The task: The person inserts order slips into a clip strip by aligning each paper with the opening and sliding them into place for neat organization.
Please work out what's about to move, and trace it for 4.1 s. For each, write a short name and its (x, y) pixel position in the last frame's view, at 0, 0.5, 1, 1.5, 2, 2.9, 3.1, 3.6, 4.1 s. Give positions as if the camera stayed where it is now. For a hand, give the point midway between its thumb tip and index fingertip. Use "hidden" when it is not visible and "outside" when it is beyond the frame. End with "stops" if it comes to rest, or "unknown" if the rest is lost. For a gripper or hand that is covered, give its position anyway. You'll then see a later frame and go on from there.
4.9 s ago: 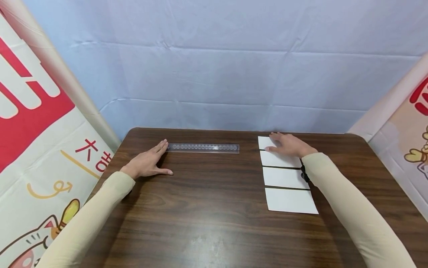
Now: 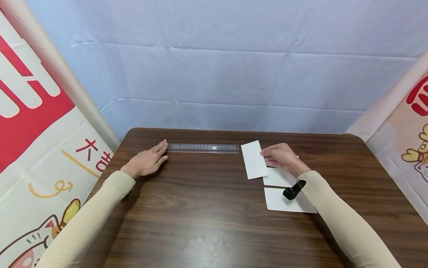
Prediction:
white paper order slip: (254, 159) (250, 163) (248, 162) (244, 161) (241, 162) (236, 162) (236, 162) (233, 162) (230, 161)
right hand: (265, 153) (262, 155) (258, 156) (256, 156) (253, 156) (248, 156) (248, 156) (245, 157) (242, 157)

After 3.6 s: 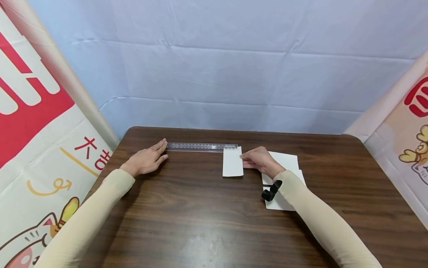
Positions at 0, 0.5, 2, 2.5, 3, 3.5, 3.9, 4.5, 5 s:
white paper order slip: (233, 162) (230, 160) (224, 160) (222, 160) (220, 159) (217, 159) (216, 159) (214, 159) (211, 159)
right hand: (245, 157) (242, 157) (236, 157) (234, 157) (233, 156) (230, 156) (228, 156) (227, 156) (223, 156)

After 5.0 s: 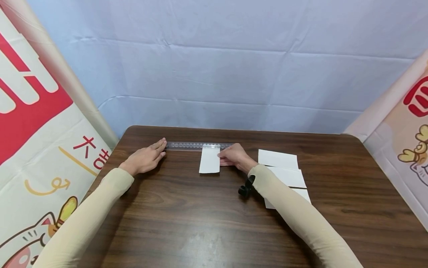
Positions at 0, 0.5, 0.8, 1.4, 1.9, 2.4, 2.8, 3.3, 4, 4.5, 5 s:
white paper order slip: (210, 159) (207, 159) (205, 159) (204, 158) (201, 159) (198, 158) (196, 158) (194, 158) (191, 157) (187, 157) (185, 157)
right hand: (223, 155) (220, 155) (218, 155) (217, 155) (213, 155) (211, 155) (210, 155) (207, 155) (204, 155) (201, 155) (198, 155)

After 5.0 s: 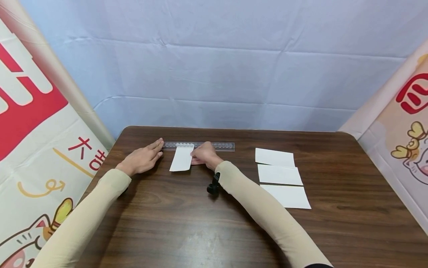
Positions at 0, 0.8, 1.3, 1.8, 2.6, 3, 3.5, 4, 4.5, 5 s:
white paper order slip: (182, 157) (178, 157) (176, 157) (174, 157) (171, 156) (171, 157) (168, 157) (165, 157) stops
right hand: (196, 155) (192, 154) (190, 154) (189, 154) (186, 154) (185, 154) (182, 154) (180, 154) stops

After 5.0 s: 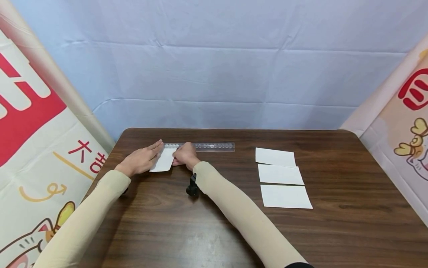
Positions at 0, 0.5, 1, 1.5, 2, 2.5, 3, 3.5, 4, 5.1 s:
right hand: (178, 155) (178, 155) (179, 155) (181, 154) (180, 154) (183, 154) (201, 153) (225, 151) (240, 149) (267, 151)

